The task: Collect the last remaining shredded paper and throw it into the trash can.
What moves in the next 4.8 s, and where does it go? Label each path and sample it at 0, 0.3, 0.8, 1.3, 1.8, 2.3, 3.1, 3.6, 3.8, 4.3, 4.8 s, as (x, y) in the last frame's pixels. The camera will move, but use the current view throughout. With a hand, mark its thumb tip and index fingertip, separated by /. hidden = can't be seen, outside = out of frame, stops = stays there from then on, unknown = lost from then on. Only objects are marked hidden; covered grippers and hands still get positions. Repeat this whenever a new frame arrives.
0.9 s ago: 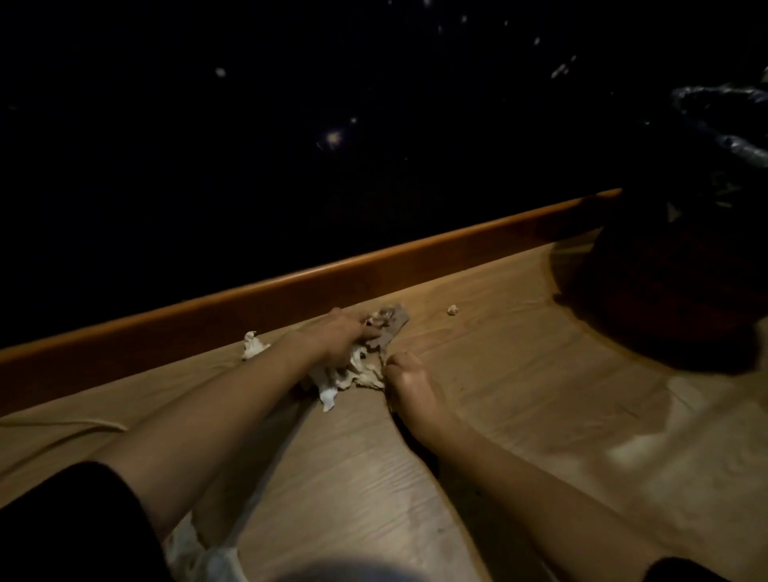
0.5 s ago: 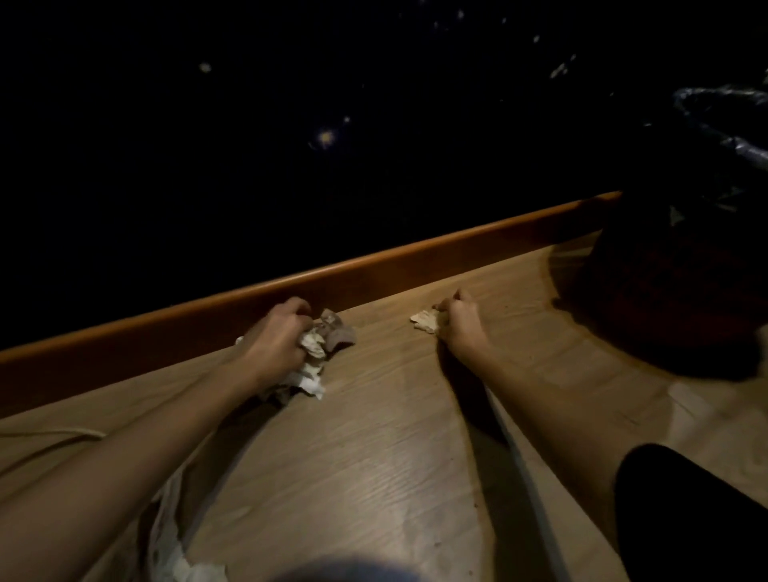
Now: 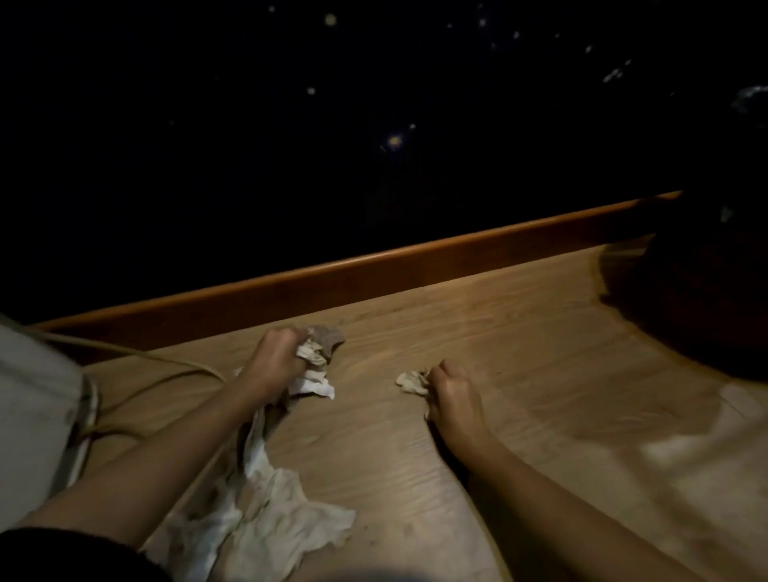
wad of white and grey shredded paper: (314, 360) (214, 431) (206, 521) (204, 507) (243, 556) outside (303, 580) (275, 507) (208, 393) (195, 381) (321, 445)
bunch of cream paper shreds: (414, 383) (286, 436) (264, 526) (229, 387) (290, 454) outside (294, 382) (282, 397) (258, 355) (268, 337) (373, 374)
left hand: (307, 362)/(309, 349) (206, 434)/(212, 415) (210, 561)/(209, 506) (187, 551)/(185, 521) outside/(237, 548) outside outside/(307, 580) (253, 548)/(266, 508) (184, 432)/(198, 389) (183, 407)/(188, 379) (307, 475)/(314, 439)
right hand: (438, 404)/(432, 397) (297, 424)/(295, 426) (289, 533)/(268, 518) (243, 385)/(232, 371) (314, 451)/(305, 455) outside (317, 383)/(305, 372) (303, 397)/(288, 390) (257, 355)/(243, 350) (249, 360)/(245, 358) (391, 374)/(380, 360)

